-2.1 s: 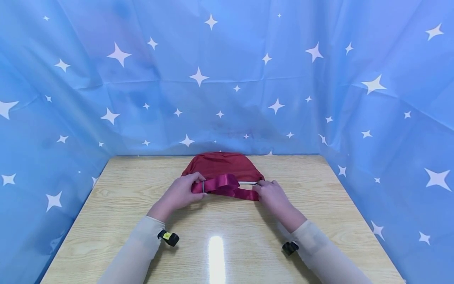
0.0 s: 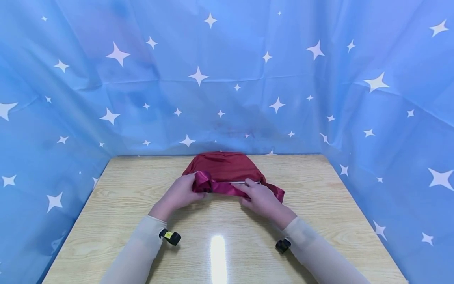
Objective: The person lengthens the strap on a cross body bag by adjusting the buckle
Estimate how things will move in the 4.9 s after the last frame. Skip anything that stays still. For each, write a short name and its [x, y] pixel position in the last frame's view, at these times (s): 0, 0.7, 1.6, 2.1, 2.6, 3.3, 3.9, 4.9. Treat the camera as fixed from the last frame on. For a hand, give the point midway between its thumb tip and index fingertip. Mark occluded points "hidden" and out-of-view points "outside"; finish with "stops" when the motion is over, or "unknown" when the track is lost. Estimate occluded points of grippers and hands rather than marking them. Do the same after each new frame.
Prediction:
right hand: [242, 193] [255, 192] [234, 190] [246, 190] [241, 191] [233, 189] [244, 189] [236, 189]

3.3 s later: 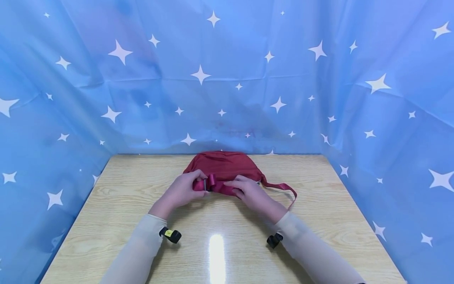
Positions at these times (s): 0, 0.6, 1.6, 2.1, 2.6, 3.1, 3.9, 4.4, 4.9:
right hand: [233, 188] [245, 188] [237, 188] [222, 187] stops

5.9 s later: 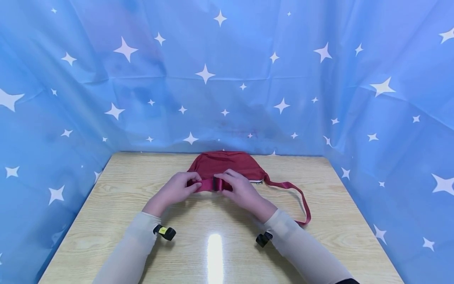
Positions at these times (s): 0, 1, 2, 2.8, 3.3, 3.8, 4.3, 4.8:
left hand: [207, 185] [209, 185] [211, 185] [212, 185] [216, 187] stops

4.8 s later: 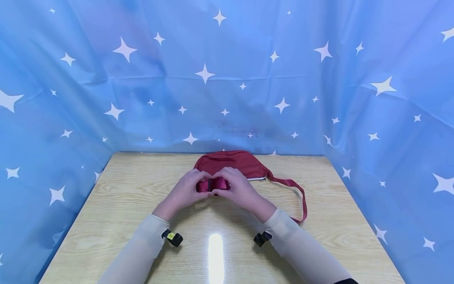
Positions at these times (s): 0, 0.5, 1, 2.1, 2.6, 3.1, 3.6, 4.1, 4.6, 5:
left hand: [218, 187] [214, 188] [215, 189] [211, 188] stops
right hand: [217, 186] [220, 184] [217, 187] [228, 183] [231, 183] [238, 195] [250, 193] [245, 191] [235, 189] [246, 189]

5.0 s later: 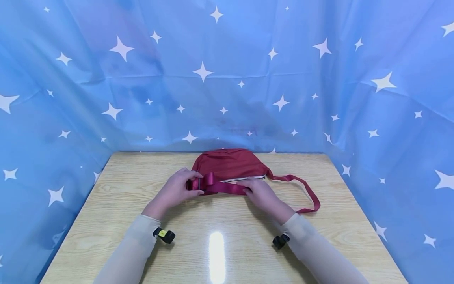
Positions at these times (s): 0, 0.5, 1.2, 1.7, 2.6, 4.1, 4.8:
right hand: [245, 187] [232, 186] [229, 184] [233, 185] [230, 183] [235, 183] [219, 182]

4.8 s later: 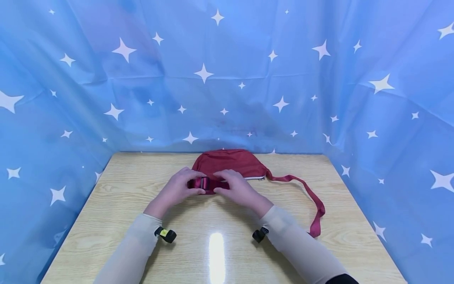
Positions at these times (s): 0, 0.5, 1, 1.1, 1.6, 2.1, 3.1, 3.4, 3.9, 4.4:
left hand: [210, 185] [209, 185] [201, 186] [200, 186] [196, 183] [187, 183] [183, 189] stops
right hand: [219, 182] [212, 185] [213, 184] [212, 184] [212, 183] [215, 184] [218, 193] stops

